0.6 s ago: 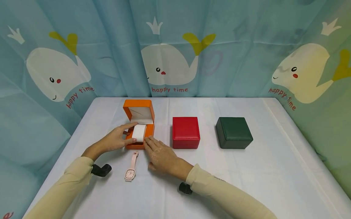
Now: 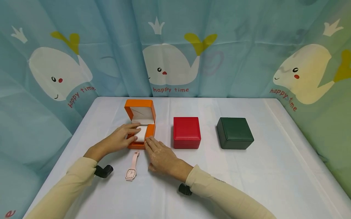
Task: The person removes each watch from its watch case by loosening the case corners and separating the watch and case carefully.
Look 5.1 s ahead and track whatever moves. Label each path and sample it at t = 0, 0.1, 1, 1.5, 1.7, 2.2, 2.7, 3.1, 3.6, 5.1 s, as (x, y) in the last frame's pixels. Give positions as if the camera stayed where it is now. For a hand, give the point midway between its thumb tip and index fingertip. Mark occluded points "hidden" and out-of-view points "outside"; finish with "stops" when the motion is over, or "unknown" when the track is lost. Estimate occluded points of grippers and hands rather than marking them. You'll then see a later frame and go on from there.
left hand: (138, 133) (138, 134) (139, 133) (142, 116) (144, 107) (148, 98) (149, 103) (147, 110) (148, 115) (148, 119)

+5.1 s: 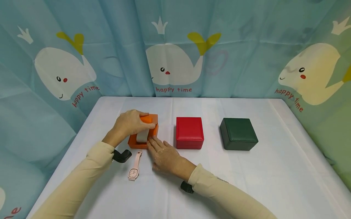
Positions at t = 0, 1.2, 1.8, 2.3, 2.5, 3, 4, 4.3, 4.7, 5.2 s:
left hand: (151, 119) (149, 127) (150, 131) (150, 132) (151, 133) (151, 134) (164, 136) (173, 140) (177, 139) (180, 137)
right hand: (149, 154) (150, 155) (153, 159) (155, 170) (157, 173) (158, 172) (188, 140) (193, 131) (195, 128) (191, 132)

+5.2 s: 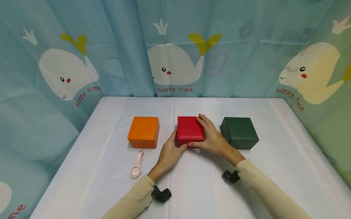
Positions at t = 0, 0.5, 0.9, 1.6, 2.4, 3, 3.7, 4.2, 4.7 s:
red watch box: (191, 132) (191, 132) (191, 132) (190, 131) (191, 130) (190, 127) (190, 124) stops
right hand: (192, 131) (192, 131) (192, 129) (192, 127) (192, 119) (192, 111) (197, 102) (197, 103) (202, 107)

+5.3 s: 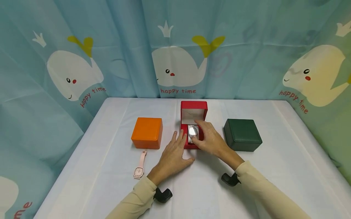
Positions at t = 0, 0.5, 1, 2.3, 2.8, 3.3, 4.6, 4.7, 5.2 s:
white wristwatch: (193, 132) (193, 132) (193, 133) (193, 134) (193, 133) (194, 133) (191, 147) stops
white watch cushion: (193, 134) (193, 134) (193, 133) (194, 132) (193, 130) (194, 132) (191, 148) stops
right hand: (193, 129) (193, 131) (193, 131) (191, 134) (191, 131) (192, 131) (187, 148) stops

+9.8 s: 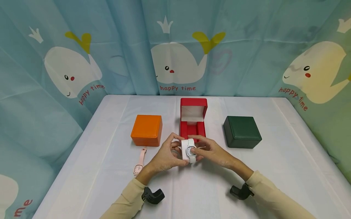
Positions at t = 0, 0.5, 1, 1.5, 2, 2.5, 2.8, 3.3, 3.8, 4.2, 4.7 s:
white wristwatch: (191, 151) (192, 150) (193, 150) (195, 152) (193, 163) (192, 167) (192, 166) (194, 168) stops
white watch cushion: (187, 149) (187, 149) (184, 148) (180, 143) (179, 139) (179, 134) (179, 134) (181, 134) (184, 132) (187, 130) (192, 129)
left hand: (186, 152) (186, 152) (184, 151) (178, 144) (176, 140) (177, 135) (177, 134) (177, 135) (181, 133) (185, 131) (189, 130)
right hand: (190, 145) (191, 144) (193, 143) (194, 145) (191, 153) (191, 158) (192, 158) (192, 160) (195, 154) (200, 140) (197, 134)

